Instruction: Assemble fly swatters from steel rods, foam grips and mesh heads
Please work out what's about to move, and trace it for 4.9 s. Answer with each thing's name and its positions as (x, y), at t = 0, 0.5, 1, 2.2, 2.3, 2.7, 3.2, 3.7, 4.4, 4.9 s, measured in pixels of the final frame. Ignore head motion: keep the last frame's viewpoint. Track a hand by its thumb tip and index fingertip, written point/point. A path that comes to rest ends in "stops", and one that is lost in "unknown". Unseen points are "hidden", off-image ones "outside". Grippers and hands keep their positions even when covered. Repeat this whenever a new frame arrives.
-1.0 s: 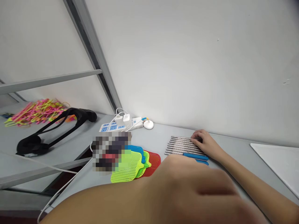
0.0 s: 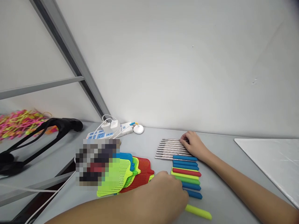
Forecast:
lime green foam grip: (197, 212) (186, 186) (163, 194) (174, 195) (176, 193) (175, 183) (167, 184) (173, 191) (180, 184) (131, 134)
telescopic steel rod: (175, 139) (177, 137) (196, 123) (211, 178) (211, 177) (210, 176) (189, 185) (186, 191) (199, 178) (142, 125)
left hand: (172, 206)/(177, 206) (177, 177)/(181, 174) (159, 183)/(171, 189) (185, 196)/(193, 197) (185, 197)/(192, 195) (173, 180)/(180, 172) (158, 170)/(170, 178) (168, 182)/(174, 194) (178, 192)/(180, 191) (130, 137)/(134, 136)
right hand: (181, 139)/(182, 141) (183, 137)/(183, 140) (191, 130)/(191, 134) (185, 189)/(182, 190) (188, 188)/(183, 181) (210, 175)/(208, 176) (196, 190)/(184, 186) (191, 194)/(184, 195) (204, 178)/(208, 160) (113, 223)/(114, 196)

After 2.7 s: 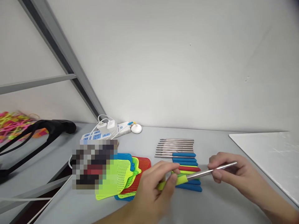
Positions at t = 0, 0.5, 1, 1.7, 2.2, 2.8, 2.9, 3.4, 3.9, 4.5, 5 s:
lime green foam grip: (177, 180) (170, 181) (176, 188) (181, 181) (127, 135) (133, 139) (135, 141) (165, 165) (162, 166) (165, 170) (174, 178)
telescopic steel rod: (210, 171) (190, 181) (188, 187) (200, 173) (142, 123) (146, 130) (149, 132) (181, 160) (179, 163) (180, 168) (186, 173)
lime green mesh swatter head: (113, 178) (113, 178) (113, 178) (113, 178) (113, 178) (113, 193) (116, 202) (259, 158) (223, 154) (227, 159) (228, 156)
left hand: (175, 178)/(182, 169) (160, 168)/(172, 176) (170, 180)/(177, 190) (180, 188)/(182, 188) (129, 137)/(133, 136) (135, 141)/(134, 144) (137, 142)/(137, 145) (164, 170)/(165, 170) (163, 170)/(167, 167) (165, 173)/(170, 169) (175, 183)/(179, 181)
right hand: (210, 170)/(208, 171) (198, 185)/(186, 183) (192, 190)/(185, 191) (204, 173)/(208, 155) outside/(114, 198) (126, 209)/(118, 203) (139, 211)/(128, 207) (229, 163)/(227, 162) (211, 167)/(214, 185) (211, 170)/(220, 186) (209, 159)/(210, 174)

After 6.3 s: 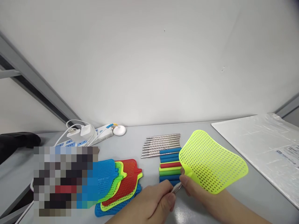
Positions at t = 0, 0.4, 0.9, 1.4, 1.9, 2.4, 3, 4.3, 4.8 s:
telescopic steel rod: (177, 188) (169, 174) (179, 186) (183, 190) (181, 193) (180, 195) (170, 147) (173, 183) (173, 185)
lime green mesh swatter head: (211, 162) (252, 132) (212, 159) (210, 160) (210, 162) (202, 163) (145, 110) (137, 159) (129, 167)
left hand: (178, 193)/(171, 209) (165, 183)/(165, 196) (179, 193)/(177, 215) (182, 198)/(184, 219) (181, 198)/(184, 221) (180, 196)/(181, 219) (182, 154)/(182, 154) (168, 179)/(173, 178) (159, 178)/(165, 176)
right hand: (181, 176)/(183, 186) (214, 140)/(221, 158) (193, 162)/(168, 165) (190, 165)/(167, 165) (186, 170)/(167, 176) (182, 182)/(158, 185) (183, 180)/(178, 155) (175, 187)/(176, 201) (179, 186)/(194, 204)

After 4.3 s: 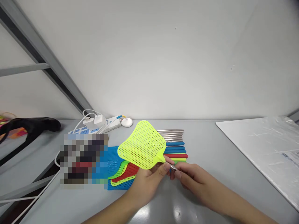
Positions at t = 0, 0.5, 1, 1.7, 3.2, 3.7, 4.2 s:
lime green foam grip: hidden hidden hidden (232, 173) (233, 171) (233, 165) (234, 159)
telescopic steel rod: (172, 167) (173, 169) (170, 151) (171, 158) (179, 156) (178, 155) (178, 154)
lime green mesh swatter head: (143, 146) (135, 151) (116, 143) (123, 145) (138, 142) (142, 146) (145, 150)
left hand: (169, 164)/(173, 164) (161, 162)/(166, 161) unknown
right hand: (174, 171)/(174, 183) (178, 171)/(190, 187) (193, 155)/(191, 163) (185, 163)/(186, 171) (186, 164)/(181, 166) unknown

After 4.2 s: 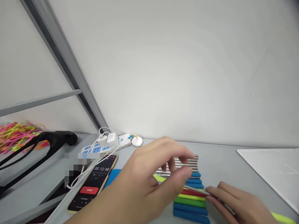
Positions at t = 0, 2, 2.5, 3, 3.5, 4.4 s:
lime green foam grip: (280, 218) outside (285, 216) (292, 196) hidden hidden
telescopic steel rod: (196, 191) (190, 177) (149, 183) (186, 171) (174, 160) (180, 170)
lime green mesh swatter head: (158, 179) (85, 162) (77, 175) (83, 155) (85, 145) (50, 156)
left hand: (184, 171)/(197, 161) (182, 184)/(173, 192) (187, 193)/(193, 199) (174, 173)/(170, 180) (163, 158)/(153, 166) (180, 173)/(169, 180)
right hand: (213, 200)/(206, 195) (228, 188)/(226, 188) (214, 199)/(209, 196) (224, 180)/(223, 183) (230, 174)/(226, 173) (236, 174)/(238, 177)

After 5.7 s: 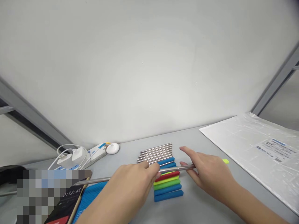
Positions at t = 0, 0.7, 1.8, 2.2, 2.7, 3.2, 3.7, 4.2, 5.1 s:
lime green foam grip: (225, 161) (185, 167) hidden hidden (181, 171) (182, 169) (183, 167) (184, 165) (183, 171)
telescopic steel rod: (105, 180) (103, 182) (102, 193) (90, 200) (93, 197) (105, 182) (88, 191) (73, 183) (91, 178)
left hand: (155, 175)/(152, 184) (153, 176)/(154, 181) (160, 185)/(163, 191) (150, 188)/(153, 196) (161, 182)/(156, 189) (152, 183)/(162, 188) (153, 179)/(150, 188) (129, 175)/(128, 189) (153, 177)/(146, 183)
right hand: (188, 161)/(182, 150) (188, 166)/(189, 173) (178, 180)/(184, 186) (177, 176)/(185, 182) (177, 174)/(184, 176) (178, 177)/(184, 182) (181, 168)/(188, 175) (184, 165)/(190, 169) (182, 173)/(189, 175)

